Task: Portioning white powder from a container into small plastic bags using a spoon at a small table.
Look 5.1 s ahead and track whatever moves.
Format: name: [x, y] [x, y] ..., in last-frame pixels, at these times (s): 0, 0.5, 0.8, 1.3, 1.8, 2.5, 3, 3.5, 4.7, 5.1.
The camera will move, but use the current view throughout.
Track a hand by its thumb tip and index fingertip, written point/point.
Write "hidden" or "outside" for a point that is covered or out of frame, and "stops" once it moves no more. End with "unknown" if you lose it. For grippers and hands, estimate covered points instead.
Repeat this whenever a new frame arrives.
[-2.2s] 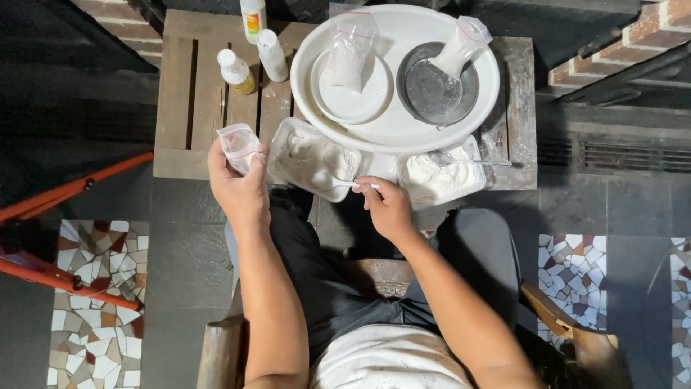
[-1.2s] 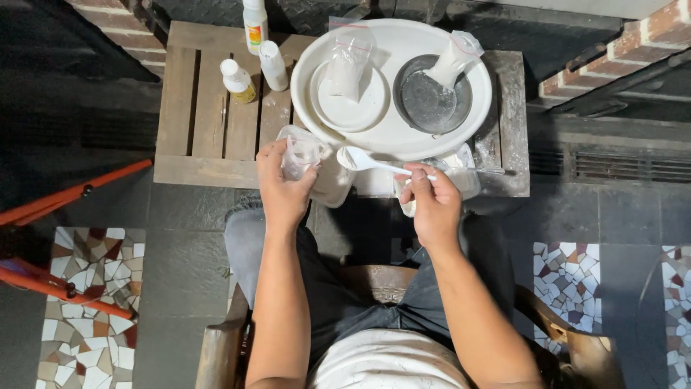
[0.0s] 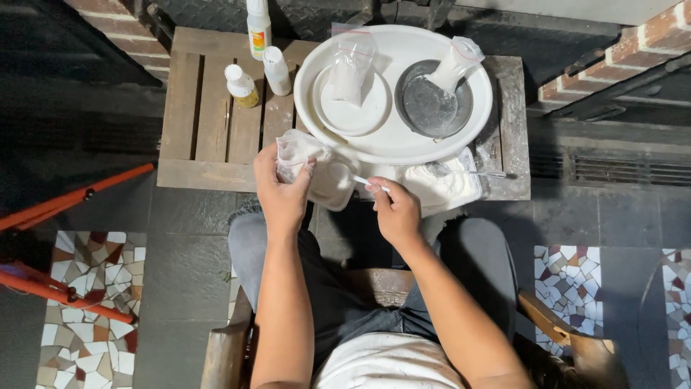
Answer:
small clear zip bag of powder: [298, 156] [299, 155] [304, 157] [316, 167] [305, 159] [303, 159] [313, 164] [296, 158] [277, 161] [283, 158]
white plastic spoon: [357, 179] [358, 178] [376, 172] [348, 173] [364, 178] [365, 177] [360, 168] [380, 165] [352, 178] [355, 178]
left hand: [312, 160]/[287, 145] [315, 160]/[287, 144] [318, 165]/[293, 144] [333, 178]/[313, 150] [322, 166]/[297, 147] [322, 166]/[296, 147] [328, 177]/[308, 150] [310, 162]/[290, 142] [286, 150]/[278, 139] [306, 159]/[279, 142]
right hand: [375, 186]/[369, 181] [377, 184]/[370, 179] [409, 177]/[399, 172] [363, 183]/[356, 176] [379, 183]/[373, 179] [385, 183]/[379, 177] [383, 177]/[376, 171] [410, 181]/[401, 174] [365, 183]/[359, 179] [364, 182]/[361, 178]

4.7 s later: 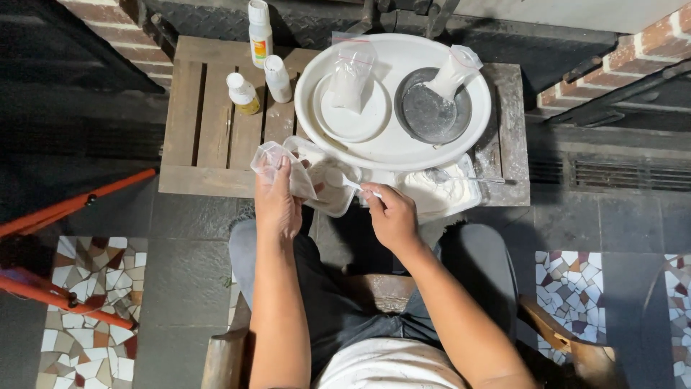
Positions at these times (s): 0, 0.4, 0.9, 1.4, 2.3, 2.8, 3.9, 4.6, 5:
small clear zip bag of powder: [279, 168] [284, 165] [293, 164] [307, 167] [318, 175] [322, 176] [296, 163] [299, 163] [313, 169]
white plastic spoon: [353, 185] [356, 184] [359, 182] [379, 173] [343, 188] [344, 179] [351, 183] [371, 176] [357, 174]
left hand: [288, 157]/[280, 146] [307, 166]/[281, 149] [321, 165]/[287, 144] [331, 179]/[299, 149] [341, 187]/[319, 155] [345, 188]/[322, 159] [313, 165]/[280, 146] [318, 170]/[287, 149] [336, 180]/[309, 153]
right hand: [366, 189]/[360, 186] [365, 189]/[362, 184] [374, 186]/[369, 182] [413, 184]/[403, 176] [364, 195]/[353, 191] [364, 194]/[353, 189] [358, 186]/[350, 178] [399, 189]/[387, 179] [380, 189]/[370, 179]

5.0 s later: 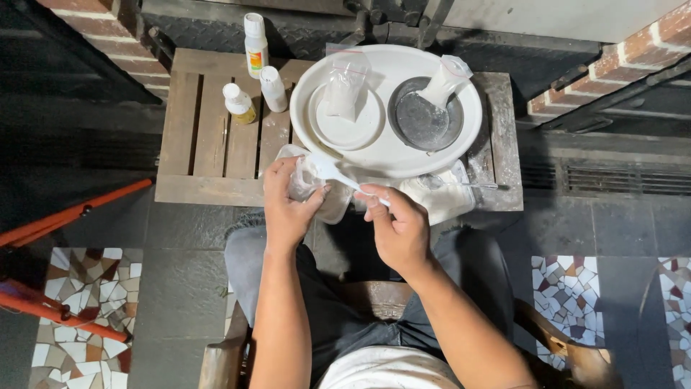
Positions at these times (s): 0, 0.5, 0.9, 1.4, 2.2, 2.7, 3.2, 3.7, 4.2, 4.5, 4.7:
small clear zip bag of powder: [307, 177] [289, 171] [290, 170] [290, 169] [290, 171] [305, 178] [292, 170] stops
white plastic spoon: [349, 182] [358, 184] [346, 193] [337, 199] [351, 190] [348, 179] [354, 184] [337, 195] [337, 191] stops
left hand: [329, 187]/[302, 162] [305, 177]/[273, 158] [306, 174]/[274, 156] [306, 174]/[276, 156] [306, 174]/[277, 157] [328, 187]/[302, 161] [309, 178]/[282, 161] stops
right hand: [371, 195]/[361, 186] [382, 200]/[375, 192] [359, 200]/[352, 193] [348, 204]/[342, 199] [369, 198]/[363, 192] [370, 194]/[361, 185] [372, 197]/[367, 188] [351, 201]/[342, 194] [346, 194]/[340, 188] [351, 193]/[345, 185] [351, 193]/[346, 186]

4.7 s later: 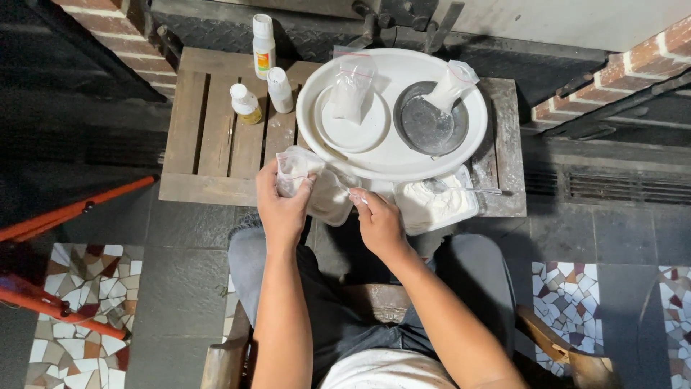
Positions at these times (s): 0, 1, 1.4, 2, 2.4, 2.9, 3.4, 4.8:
small clear zip bag of powder: [296, 172] [310, 179] [302, 173] [303, 172] [303, 172] [310, 180] [287, 171] [279, 176]
white plastic spoon: [345, 189] [337, 190] [361, 193] [357, 194] [358, 195] [337, 190] [340, 205] [328, 189]
left hand: [313, 177]/[285, 161] [329, 189]/[306, 164] [321, 182]/[295, 161] [320, 181]/[295, 161] [320, 180]/[293, 161] [327, 188]/[304, 169] [304, 174]/[276, 163] [300, 175]/[273, 162]
right hand: [356, 196]/[351, 189] [361, 202]/[349, 197] [375, 205]/[370, 197] [361, 201]/[360, 195] [370, 206]/[366, 198] [355, 209]/[348, 202] [354, 212]/[347, 207] [341, 196]/[335, 190]

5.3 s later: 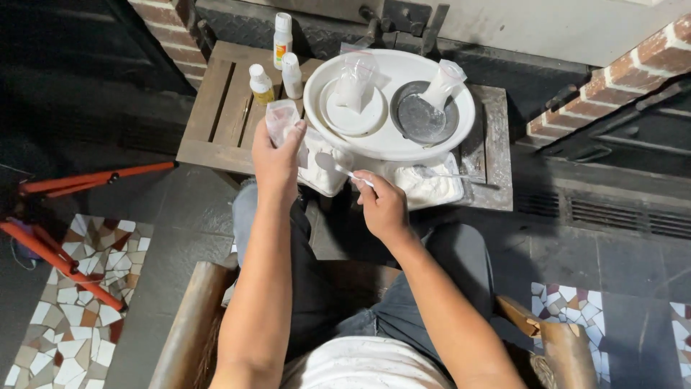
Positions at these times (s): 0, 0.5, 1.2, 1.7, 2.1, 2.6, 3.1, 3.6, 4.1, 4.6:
small clear zip bag of powder: [283, 121] [277, 112] [293, 119] [316, 132] [300, 140] [315, 151] [329, 156] [311, 133] stops
white plastic spoon: [343, 171] [346, 177] [353, 170] [359, 165] [359, 170] [389, 148] [369, 160] [355, 170] [352, 173] [358, 171]
left hand: [304, 121]/[284, 112] [300, 110]/[284, 107] [315, 122]/[289, 108] [340, 136]/[308, 118] [325, 140]/[293, 124] [332, 157]/[311, 135] [346, 168]/[331, 138] [329, 139]/[306, 119] [340, 141]/[315, 121] [338, 137]/[313, 117]
right hand: [358, 179]/[352, 173] [356, 186]/[352, 179] [365, 176]/[358, 170] [374, 167]/[368, 165] [377, 167]/[367, 166] [433, 149]/[415, 147] [394, 174]/[383, 170] [372, 178]/[365, 173] [363, 177]/[355, 172] [374, 173]/[367, 172]

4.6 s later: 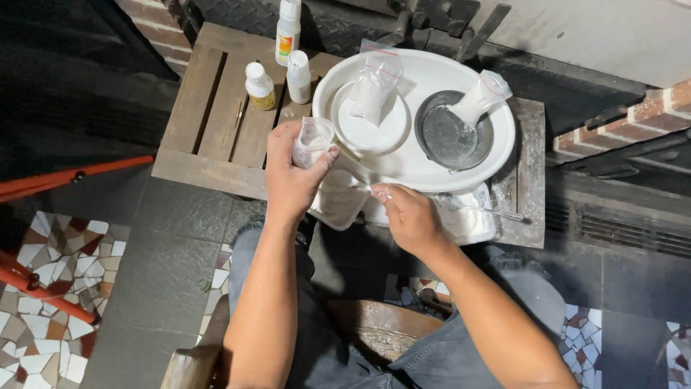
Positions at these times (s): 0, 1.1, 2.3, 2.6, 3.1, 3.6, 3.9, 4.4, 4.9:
small clear zip bag of powder: [313, 142] [320, 143] [337, 161] [340, 166] [296, 135] [290, 134] [300, 133] [324, 158] [310, 147]
white plastic spoon: [362, 187] [362, 185] [397, 168] [374, 179] [356, 186] [358, 179] [363, 180] [399, 170] [388, 175]
left hand: [339, 150]/[312, 124] [346, 153]/[318, 126] [350, 181]/[342, 141] [356, 186]/[346, 147] [315, 135]/[301, 125] [310, 129]/[293, 118] [327, 138]/[294, 117] [337, 175]/[321, 141] [331, 159]/[307, 127]
right hand: [380, 191]/[372, 188] [380, 194]/[373, 190] [434, 178]/[418, 171] [404, 193]/[389, 188] [377, 194]/[369, 189] [372, 192]/[363, 188] [378, 188]/[370, 182] [436, 185]/[423, 177] [425, 194]/[410, 191]

